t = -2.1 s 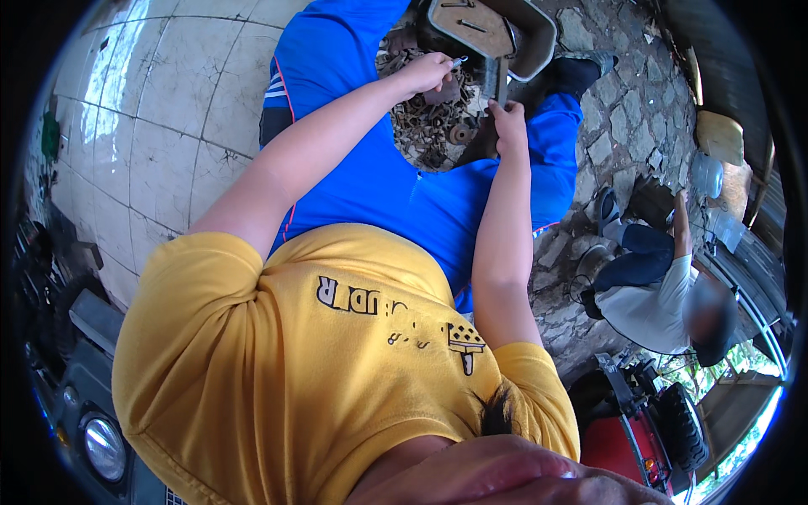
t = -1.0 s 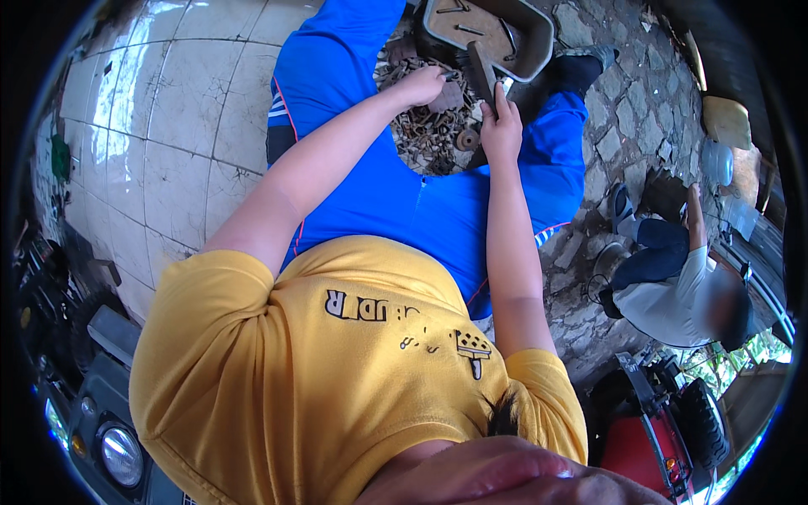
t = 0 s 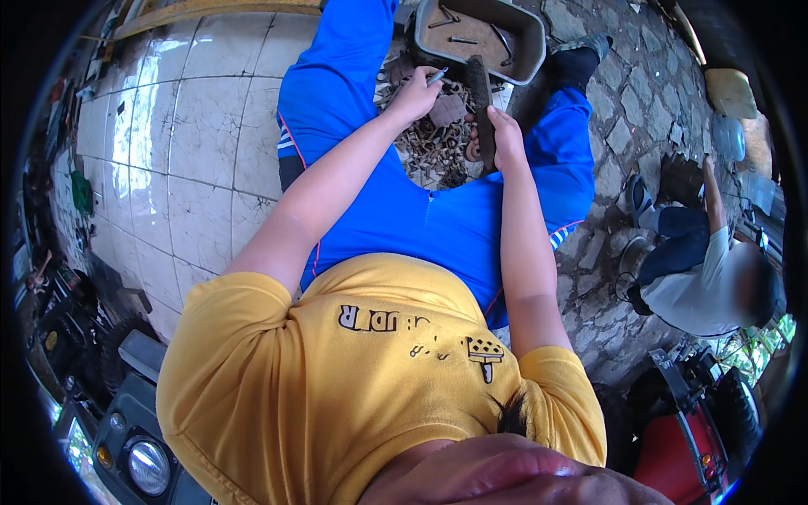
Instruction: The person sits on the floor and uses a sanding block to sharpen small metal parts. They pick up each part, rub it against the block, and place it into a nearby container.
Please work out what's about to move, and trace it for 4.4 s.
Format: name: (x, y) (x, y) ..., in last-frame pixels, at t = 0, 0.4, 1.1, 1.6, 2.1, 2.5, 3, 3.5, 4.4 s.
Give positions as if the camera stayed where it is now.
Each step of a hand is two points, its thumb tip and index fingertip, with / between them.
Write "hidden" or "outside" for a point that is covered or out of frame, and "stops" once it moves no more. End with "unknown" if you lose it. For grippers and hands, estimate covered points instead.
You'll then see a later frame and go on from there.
wire brush: (482, 104) (473, 84) (483, 89) (472, 91) (475, 87) (472, 89) (481, 83) (466, 85) (482, 83)
right hand: (491, 105)/(475, 111) (475, 109)/(489, 90) (479, 112)/(496, 95) (472, 116)/(487, 96) (474, 114)/(491, 94) (473, 116)/(489, 95) (478, 109)/(495, 92) (470, 114)/(484, 90) (482, 108)/(498, 88)

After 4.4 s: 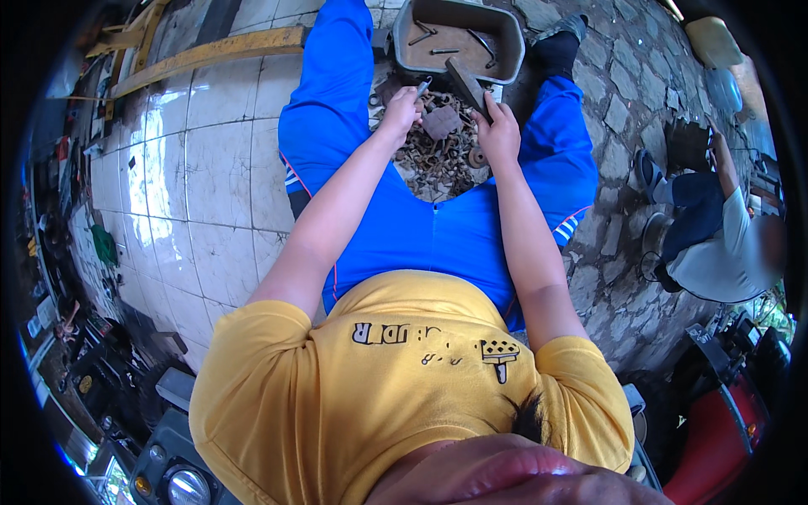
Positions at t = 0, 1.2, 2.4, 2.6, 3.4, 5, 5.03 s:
wire brush: (468, 90) (462, 93) (478, 85) (476, 90) (456, 94) stops

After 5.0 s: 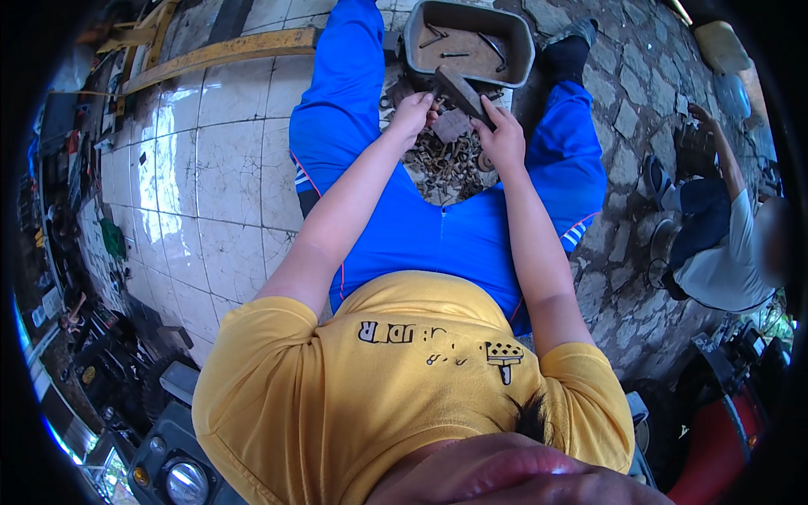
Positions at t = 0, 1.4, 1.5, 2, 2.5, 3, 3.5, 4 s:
wire brush: (463, 96) (478, 87) (466, 85) stops

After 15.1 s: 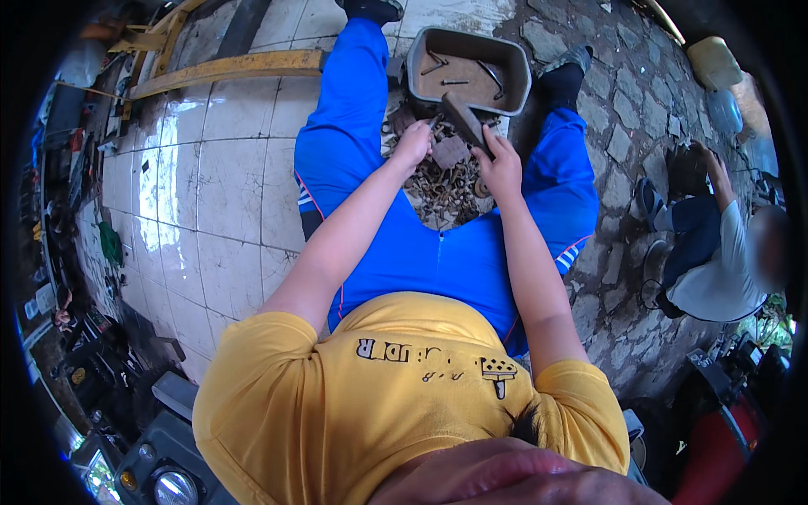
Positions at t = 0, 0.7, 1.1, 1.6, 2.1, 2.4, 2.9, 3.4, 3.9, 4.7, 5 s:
wire brush: (465, 122) (464, 126) (480, 125) (488, 119) (480, 118) (485, 120) (495, 122) (486, 113) (471, 113) (463, 119) (459, 119)
small metal spring with hooked ends: (433, 122) (433, 121) (433, 121) (428, 111) (427, 113) (456, 129) (465, 142) (462, 146) (438, 119) (432, 120) (430, 124)
left hand: (428, 125)/(439, 120) (426, 124)/(437, 119) (426, 126)/(437, 126) (428, 112)/(434, 113) (431, 113)/(433, 116) (447, 131)/(448, 127) (457, 145)/(459, 146) (459, 154)/(462, 161) (435, 125)/(437, 137) stops
right hand: (475, 152)/(484, 128) (477, 152)/(484, 128) (485, 149)/(497, 129) (488, 140)/(499, 131) (479, 137)/(480, 129) (475, 140)/(475, 139) (478, 139)/(482, 136) (473, 139)/(477, 134) (475, 137)/(482, 121) (472, 145)/(483, 126) (473, 145)/(483, 125)

